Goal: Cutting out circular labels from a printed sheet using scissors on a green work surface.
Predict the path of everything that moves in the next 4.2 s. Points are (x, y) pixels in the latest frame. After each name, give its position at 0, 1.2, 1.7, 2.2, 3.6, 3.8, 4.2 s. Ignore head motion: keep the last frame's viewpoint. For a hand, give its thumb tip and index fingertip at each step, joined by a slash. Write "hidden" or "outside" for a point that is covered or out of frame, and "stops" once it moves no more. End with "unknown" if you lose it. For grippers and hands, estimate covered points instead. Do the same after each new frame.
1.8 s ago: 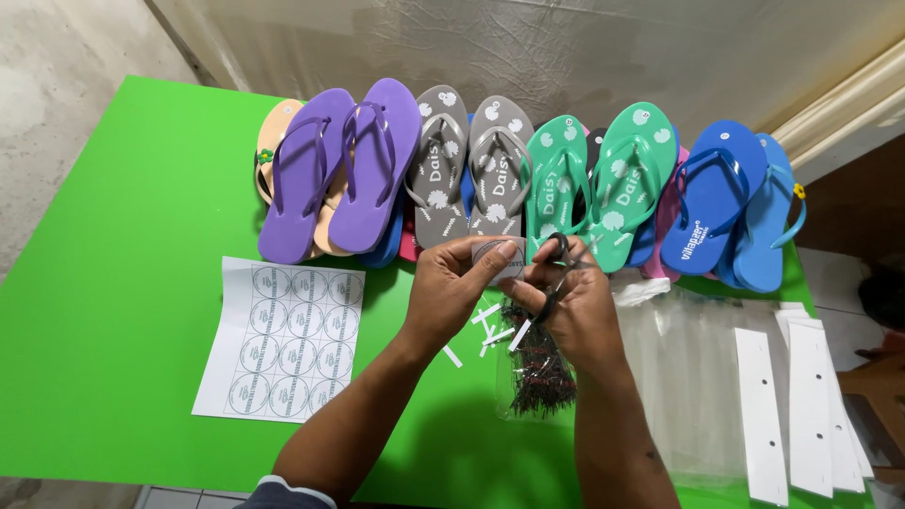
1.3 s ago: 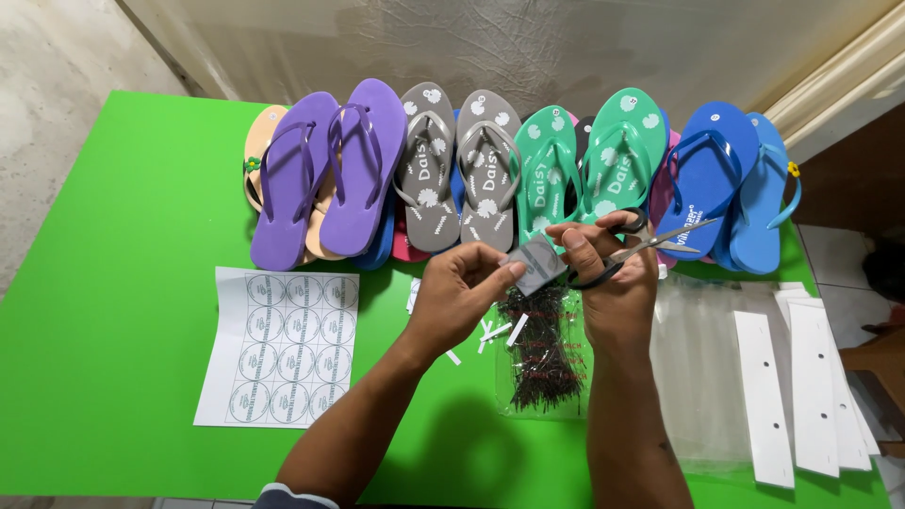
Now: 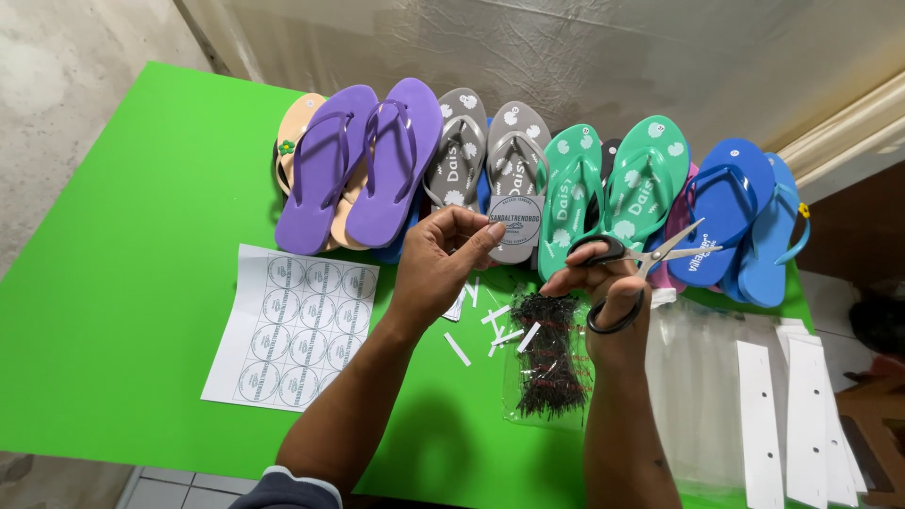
black-handled scissors: (639, 263) (556, 321) (556, 322) (553, 322) (516, 335) stops
small cut-out paper label: (513, 228) (450, 302) stops
left hand: (503, 229)/(497, 229) (425, 279)/(421, 290) (432, 290)/(422, 302) (462, 312)/(435, 269) (471, 313)/(463, 288) (371, 283)/(340, 254) (252, 277)/(234, 274)
right hand: (645, 289)/(573, 260) (525, 318)/(523, 340) (524, 321)/(522, 342) (524, 320)/(520, 342) (505, 340)/(515, 353) (505, 341)/(514, 349) (504, 342)/(511, 345)

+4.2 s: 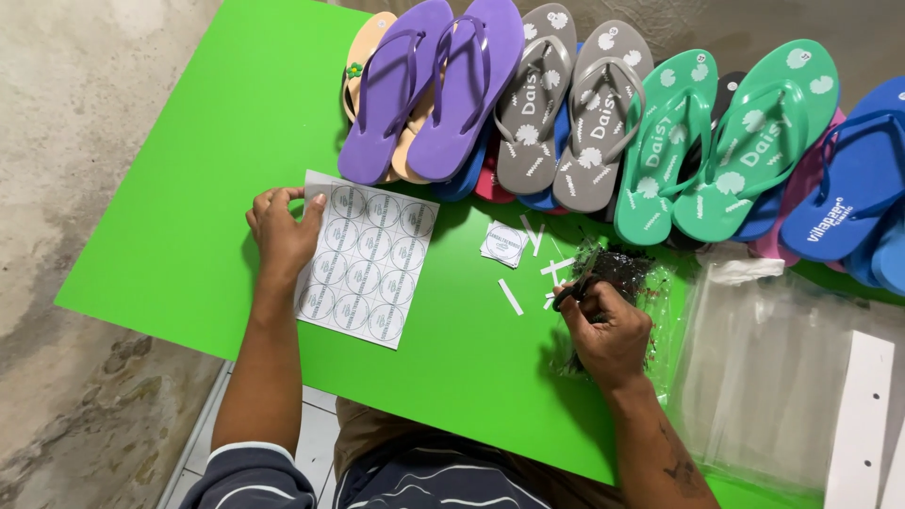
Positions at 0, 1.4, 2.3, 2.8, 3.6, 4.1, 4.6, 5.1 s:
black-handled scissors: (578, 286) (682, 286) (631, 299) (576, 240) (596, 224) stops
printed sheet of circular labels: (363, 260) (582, 184) (571, 43) (529, 4) (561, 56) stops
left hand: (321, 202)/(306, 197) (476, 164)/(521, 189) (583, 156)/(572, 147) (555, 112)/(532, 77) (583, 123)/(576, 134) (589, 123)/(583, 122) (593, 133)/(577, 125) (589, 125)/(584, 136)
right hand: (563, 291)/(571, 296) (622, 267)/(655, 270) (579, 288)/(600, 277) (545, 256)/(554, 276) (574, 229)/(562, 274) (573, 226)/(562, 275) (571, 225)/(563, 276) (565, 224)/(569, 276)

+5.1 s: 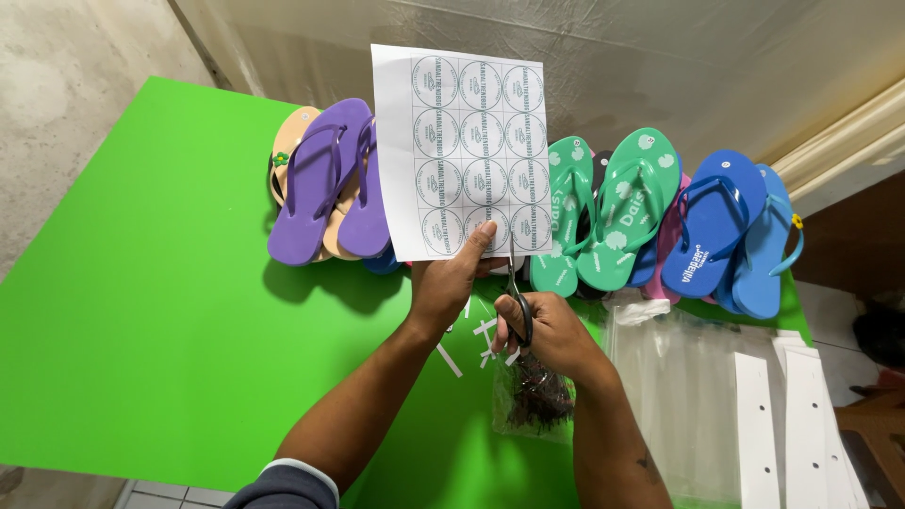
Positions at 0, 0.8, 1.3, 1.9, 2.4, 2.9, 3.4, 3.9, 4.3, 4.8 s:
black-handled scissors: (513, 288) (513, 285) (522, 291) (521, 290) (522, 290) (530, 293) (531, 293) (529, 292) (531, 291) (536, 292)
printed sheet of circular labels: (464, 157) (460, 157) (472, 156) (469, 156) (468, 155) (484, 159) (483, 159) (481, 160) (482, 159) (497, 162)
left hand: (495, 211)/(494, 216) (493, 212)/(490, 214) (506, 221)/(497, 211) (502, 226)/(489, 209) (502, 228)/(487, 207) (508, 224)/(490, 205) (515, 225)/(497, 209) (519, 232)/(502, 220) stops
right hand: (488, 294)/(498, 340) (490, 296)/(501, 341) (497, 294)/(506, 339) (496, 296)/(506, 340) (496, 296)/(508, 343) (509, 298)/(511, 347) (509, 296)/(512, 346) (505, 297)/(514, 347) (506, 298)/(513, 348) (516, 292)/(514, 344)

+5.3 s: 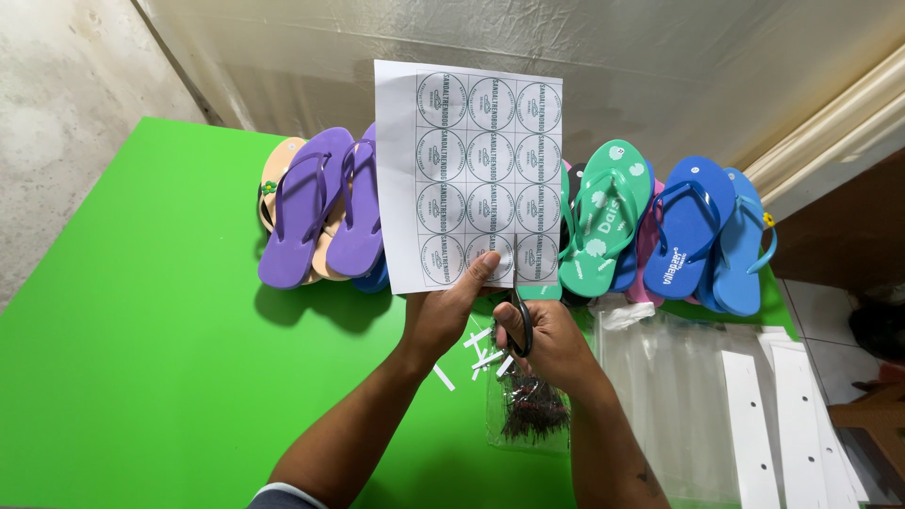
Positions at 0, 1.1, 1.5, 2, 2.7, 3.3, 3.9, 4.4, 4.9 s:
black-handled scissors: (516, 298) (513, 298) (521, 298) (520, 296) (519, 296) (526, 293) (526, 292) (525, 293) (537, 290)
printed sheet of circular labels: (468, 180) (463, 180) (478, 183) (477, 183) (474, 184) (488, 185) (486, 186) (483, 188) (507, 191)
left hand: (501, 248)/(472, 229) (496, 247)/(458, 223) (511, 259)/(471, 226) (509, 255)/(473, 225) (504, 252)/(467, 224) (512, 264)/(473, 228) (513, 263)/(475, 226) (508, 262)/(474, 229) (529, 264)/(495, 233)
right hand: (493, 301)/(500, 351) (489, 303)/(499, 351) (500, 301)/(502, 349) (499, 301)/(503, 350) (497, 301)/(501, 349) (504, 297)/(506, 344) (505, 294)/(507, 345) (505, 296)/(507, 345) (515, 288)/(511, 339)

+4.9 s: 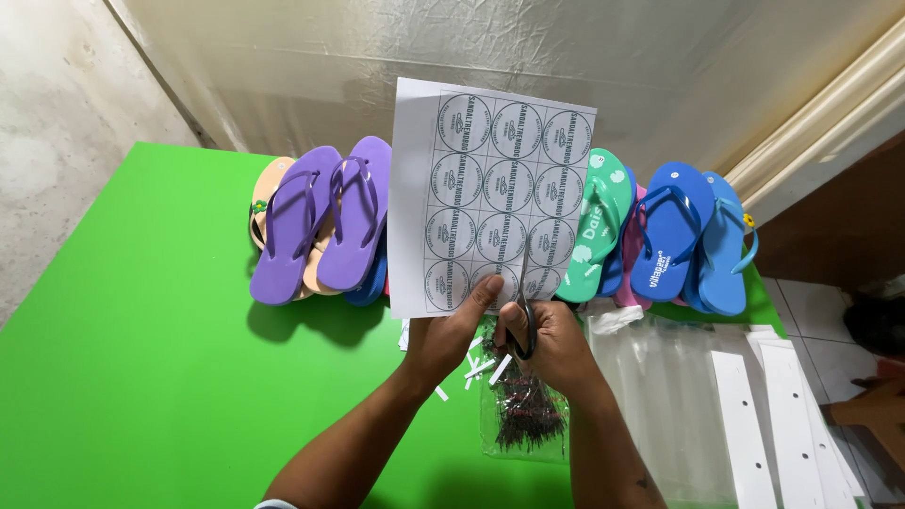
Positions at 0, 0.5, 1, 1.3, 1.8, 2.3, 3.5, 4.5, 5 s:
black-handled scissors: (522, 297) (523, 296) (522, 296) (522, 295) (523, 295) (538, 294) (535, 292) (556, 291) (554, 290)
printed sheet of circular labels: (488, 202) (487, 204) (483, 204) (483, 204) (482, 204) (503, 210) (498, 211) (522, 218) (519, 218)
left hand: (512, 272)/(479, 243) (517, 271)/(484, 245) (512, 269)/(478, 244) (508, 274)/(479, 248) (507, 272)/(479, 244) (533, 281)/(503, 247) (524, 280)/(495, 246) (538, 283)/(510, 253) (534, 282)/(507, 249)
right hand: (500, 296)/(499, 347) (505, 297)/(503, 349) (505, 299)/(503, 350) (502, 300)/(504, 349) (501, 299)/(508, 349) (519, 296)/(519, 348) (512, 301)/(516, 350) (534, 293)/(540, 354) (533, 291)/(544, 353)

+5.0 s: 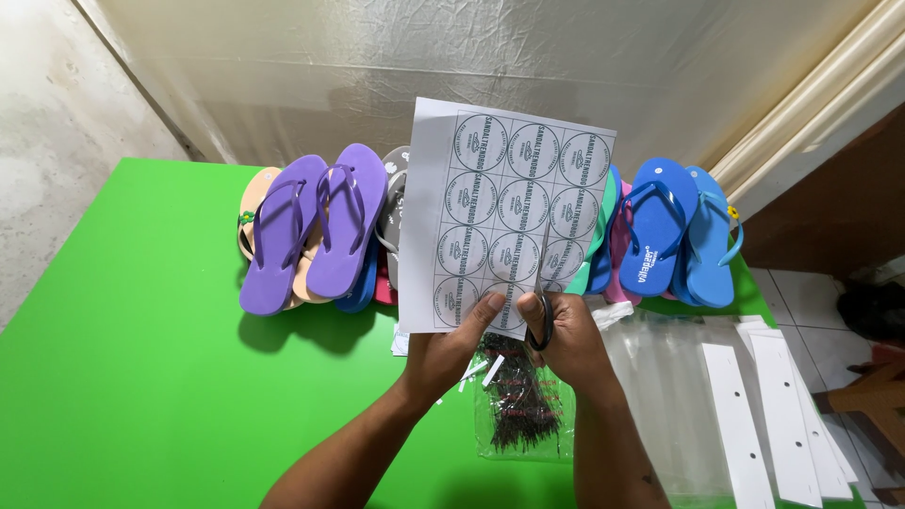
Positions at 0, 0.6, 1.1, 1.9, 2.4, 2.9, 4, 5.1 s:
black-handled scissors: (540, 288) (538, 287) (538, 286) (528, 326) (503, 319) (502, 313) (501, 308) (506, 306)
printed sheet of circular labels: (501, 219) (498, 220) (496, 219) (467, 254) (443, 266) (442, 266) (442, 263) (448, 268)
left hand: (517, 282)/(491, 249) (515, 284)/(488, 248) (515, 286)/(489, 251) (404, 279)/(410, 252) (418, 284)/(400, 268) (424, 278)/(402, 264) (425, 275)/(402, 264) (428, 282)/(411, 265)
right hand: (519, 291)/(533, 352) (516, 292)/(534, 355) (515, 293)/(533, 347) (499, 331)/(540, 353) (483, 324)/(512, 363) stops

